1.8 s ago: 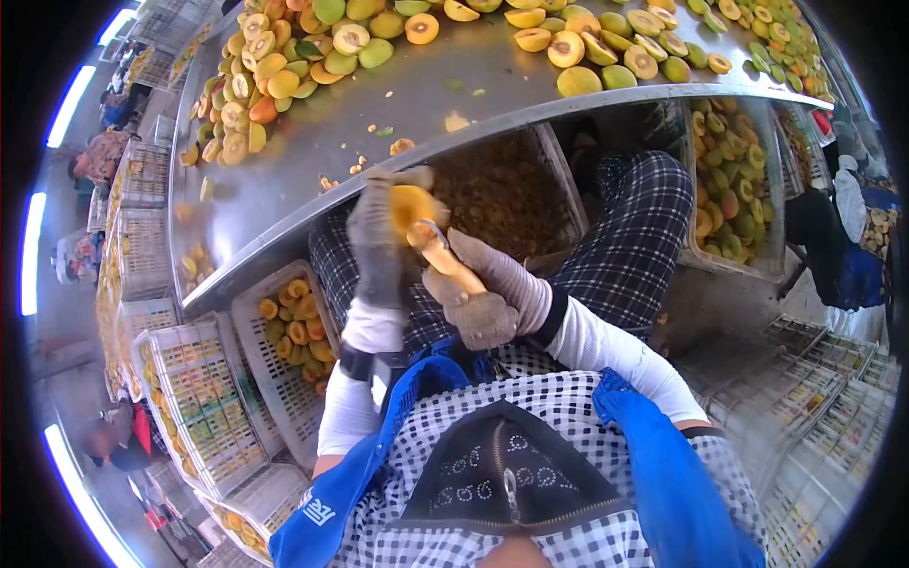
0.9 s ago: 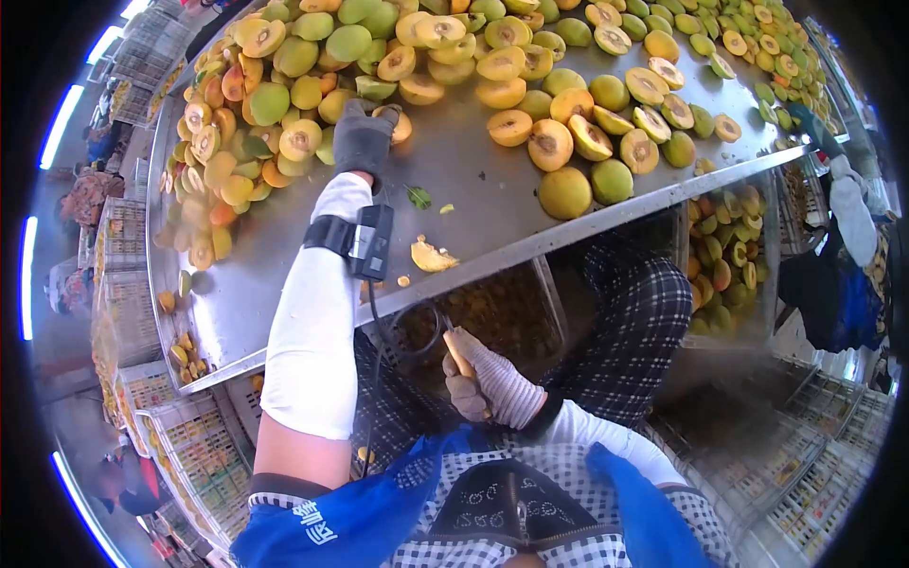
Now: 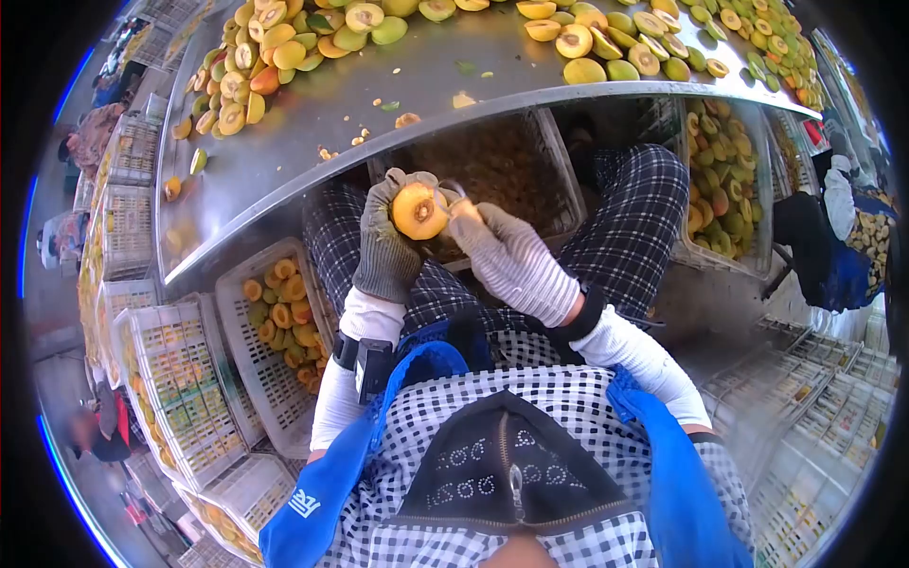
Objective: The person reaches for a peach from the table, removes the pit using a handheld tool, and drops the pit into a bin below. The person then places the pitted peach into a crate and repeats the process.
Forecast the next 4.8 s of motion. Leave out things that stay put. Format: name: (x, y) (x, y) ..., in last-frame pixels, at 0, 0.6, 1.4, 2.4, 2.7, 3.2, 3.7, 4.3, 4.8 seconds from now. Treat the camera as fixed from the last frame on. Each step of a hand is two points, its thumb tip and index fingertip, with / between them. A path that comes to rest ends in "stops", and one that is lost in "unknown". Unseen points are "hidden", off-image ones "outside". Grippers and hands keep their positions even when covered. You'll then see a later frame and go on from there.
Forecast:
wooden-handled pitting tool: (463, 212) (450, 224) (470, 235) (495, 189) (508, 178) (450, 188) (436, 208) (453, 206) (477, 228)
peach half: (419, 210) (421, 212) (462, 187) hidden hidden hidden hidden hidden hidden
peach half: (543, 30) (543, 30) (543, 30) (543, 30) (535, 39) (398, 157) (421, 181) (453, 178) (455, 170)
left hand: (380, 177)/(407, 172) (394, 178)/(432, 179) (445, 141)/(461, 159) (526, 16)/(490, 18) (540, 44)/(525, 35) (337, 124)/(408, 131) (377, 148)/(419, 155) (433, 128)/(468, 169) (478, 169)/(477, 156)
right hand: (455, 226)/(458, 244) (439, 237)/(438, 251) (465, 203)/(466, 256) (502, 166)/(489, 210) (515, 160)/(497, 198) (449, 199)/(443, 224) (427, 222)/(430, 234) (445, 212)/(437, 242) (465, 218)/(450, 238)

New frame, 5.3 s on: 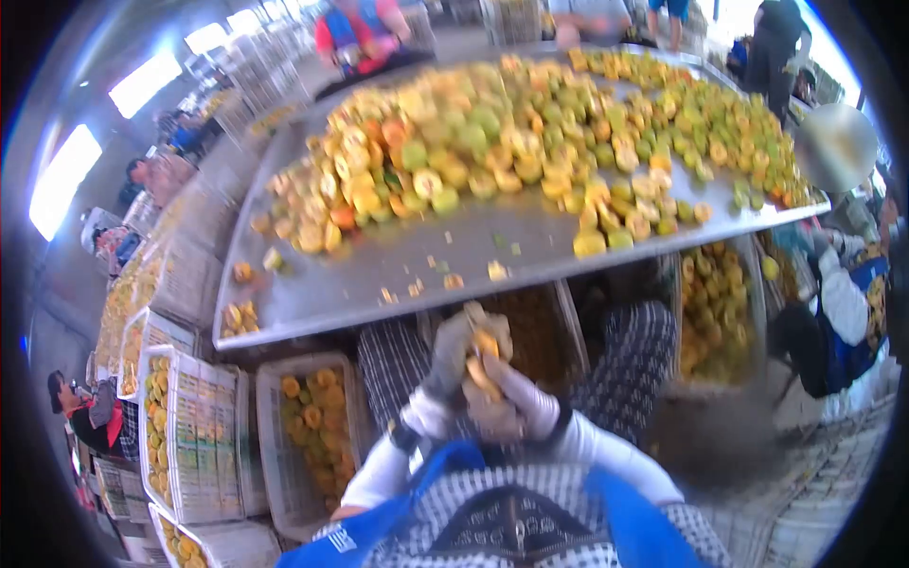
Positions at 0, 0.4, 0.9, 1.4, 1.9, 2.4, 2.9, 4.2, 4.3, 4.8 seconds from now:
wooden-handled pitting tool: (481, 375) (496, 358) (515, 334) (511, 342) (512, 304) (470, 350) (483, 358) (470, 357) (472, 359) (485, 375)
peach half: hidden hidden hidden (489, 227) (476, 312) (442, 337) (459, 329) (470, 337) (471, 339) (491, 345)
left hand: (475, 311)/(494, 336) (359, 327)/(345, 328) (571, 177)/(570, 155) (493, 227)/(494, 222) (482, 321)/(476, 283) (409, 308)/(450, 308) (433, 302)/(463, 303) (453, 305)/(466, 311) (452, 306)/(466, 313) (485, 311)/(495, 329)
right hand: (492, 352)/(490, 398) (502, 340)/(492, 376) (517, 328)/(511, 356) (512, 330)/(506, 362) (490, 315)/(487, 322) (473, 361)/(469, 373) (491, 338)/(476, 379) (462, 363)/(460, 369) (463, 362)/(456, 376) (491, 352)/(489, 398)

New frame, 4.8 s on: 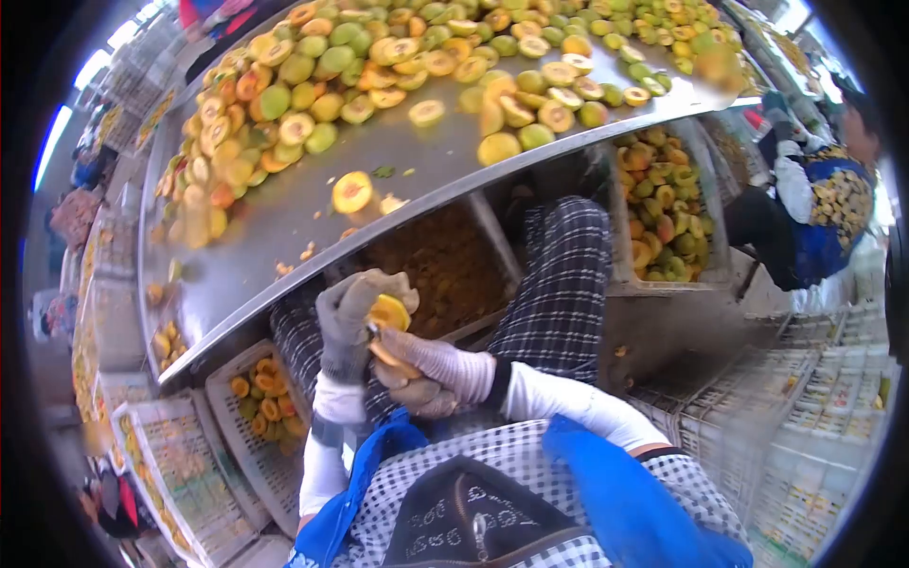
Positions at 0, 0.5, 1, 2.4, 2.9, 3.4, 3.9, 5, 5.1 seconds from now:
wooden-handled pitting tool: (389, 355) (403, 312) (412, 292) (408, 279) (410, 283) (420, 282) (426, 283) stops
peach half: (352, 192) (352, 192) (367, 184) (379, 327) (383, 331) (365, 321) (376, 324) (385, 318) (385, 317)
left hand: (364, 276)/(390, 288) (250, 335)/(247, 333) (365, 190)/(369, 158) (374, 317)/(399, 302) (377, 320)/(397, 304) (349, 307)/(371, 293) (364, 312)/(387, 291) (369, 303)/(392, 287) (370, 304)/(393, 287)
right hand: (388, 324)/(402, 381) (409, 286)/(413, 334) (414, 273)/(419, 318) (393, 315)/(392, 287) (389, 318)/(396, 302) (398, 313)/(406, 306) (404, 313)/(414, 309) stops

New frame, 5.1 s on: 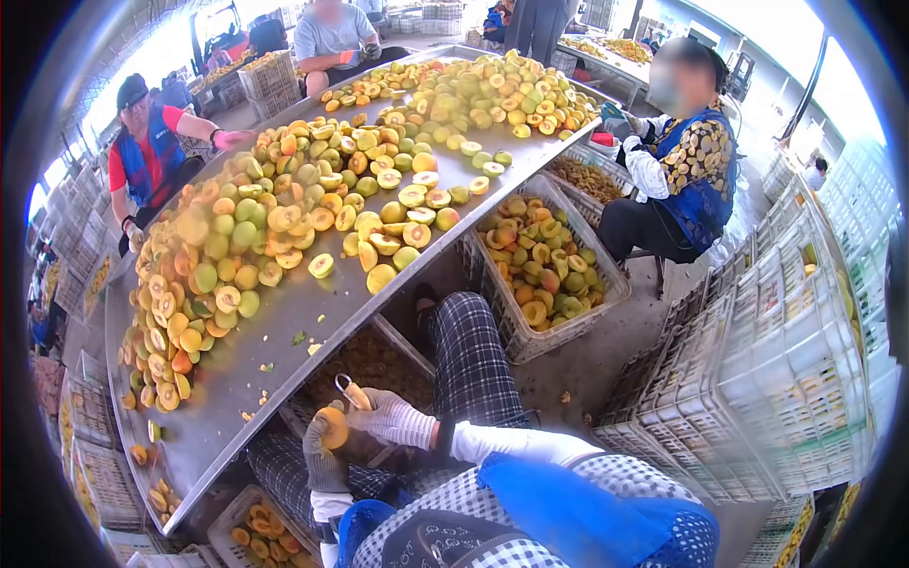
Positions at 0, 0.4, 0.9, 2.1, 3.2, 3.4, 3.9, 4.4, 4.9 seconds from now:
wooden-handled pitting tool: (355, 393) (358, 364) (340, 204) (321, 318) (330, 412) (330, 405) (333, 427) (349, 416) (343, 386)
peach half: (331, 426) (306, 415) (204, 324) (265, 426) (314, 394) (320, 390) (279, 417) hidden hidden
peach half: (321, 266) (321, 266) (321, 266) (321, 266) (321, 266) (321, 266) (321, 266) (321, 266) (324, 285)
left hand: (319, 421)/(333, 406) (294, 410)/(311, 397) (188, 308)/(207, 291) (244, 417)/(262, 395) (288, 382)/(291, 376) (304, 372)/(314, 373) (254, 405)/(278, 399) (247, 312)/(245, 322) (329, 296)/(314, 285)
right hand: (344, 417)/(346, 412) (346, 385)/(353, 391) (320, 227)/(332, 237) (325, 339)/(327, 340) (322, 419)/(330, 427) (323, 409)/(327, 423) (335, 405)/(351, 445) (344, 400)/(351, 424) (340, 387)/(350, 406)

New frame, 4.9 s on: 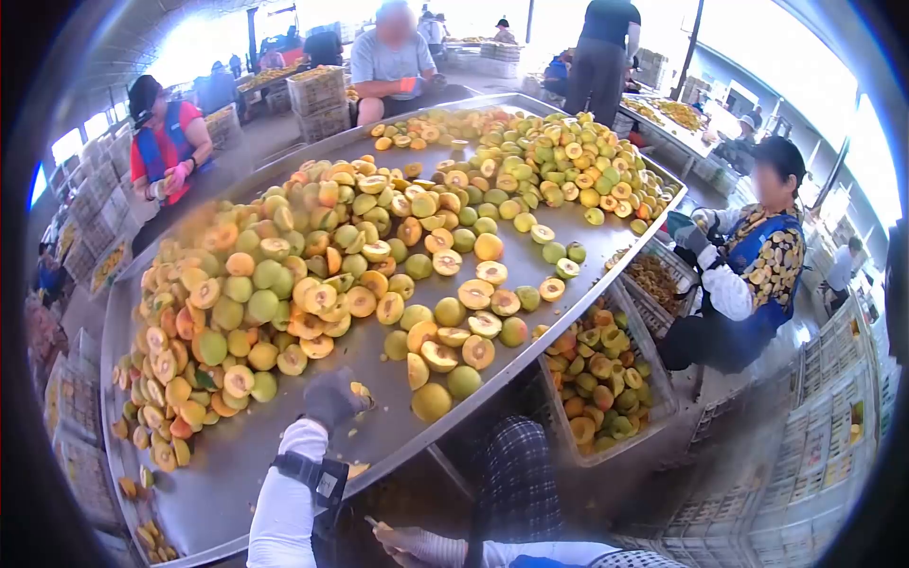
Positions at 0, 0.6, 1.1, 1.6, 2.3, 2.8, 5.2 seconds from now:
wooden-handled pitting tool: (382, 530) (372, 537) (374, 553) (374, 539) (371, 556) (377, 544) (373, 539)
peach half: (359, 393) (370, 563) (347, 545) (361, 532) (362, 543) (364, 538) hidden
left hand: (365, 408)/(346, 388) (357, 556)/(360, 535) (312, 530)/(343, 518) (330, 522)/(345, 509) (330, 531)/(347, 518) (332, 535)/(348, 512) outside/(237, 555)
right hand: (380, 533)/(389, 549) (364, 563)/(367, 547) (376, 566)/(382, 562) (371, 553)/(383, 550) (369, 561)/outside (378, 556)/(375, 557) (374, 552)/(380, 547)

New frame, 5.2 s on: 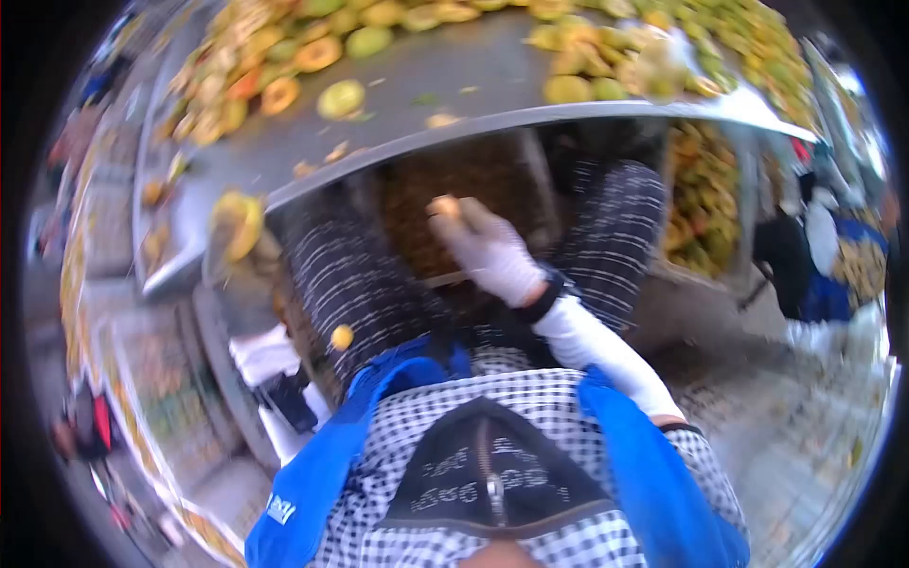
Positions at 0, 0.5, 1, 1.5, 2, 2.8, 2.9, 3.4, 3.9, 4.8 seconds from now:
wooden-handled pitting tool: (446, 209) (359, 310) (441, 206) (455, 222) (438, 248) (452, 252) (450, 272) (439, 265) (459, 232) (446, 219)
peach half: (237, 224) (274, 250) (416, 200) (434, 211) (421, 234) (443, 204) (450, 217) (443, 214) hidden hidden
peach half: (341, 99) (341, 99) (341, 99) (341, 99) (341, 99) (341, 99) (341, 99) (341, 99) (341, 99) (293, 140)
left hand: (237, 220)/(251, 204) (229, 236)/(275, 218) (379, 158)/(419, 158) (393, 152)/(452, 179) (385, 166)/(443, 204) (430, 193)/(443, 179) (437, 192)/(448, 183) (421, 176)/(438, 178) (266, 236)/(258, 241) (320, 309)/(297, 285)
right hand: (440, 226)/(448, 224) (378, 314)/(404, 305) (440, 225)/(446, 242) (450, 221)/(449, 232) (431, 257)/(427, 264) (441, 239)/(433, 277) (453, 235)/(444, 275) (440, 235)/(437, 290) (473, 208)/(449, 249) (441, 238)/(442, 230)

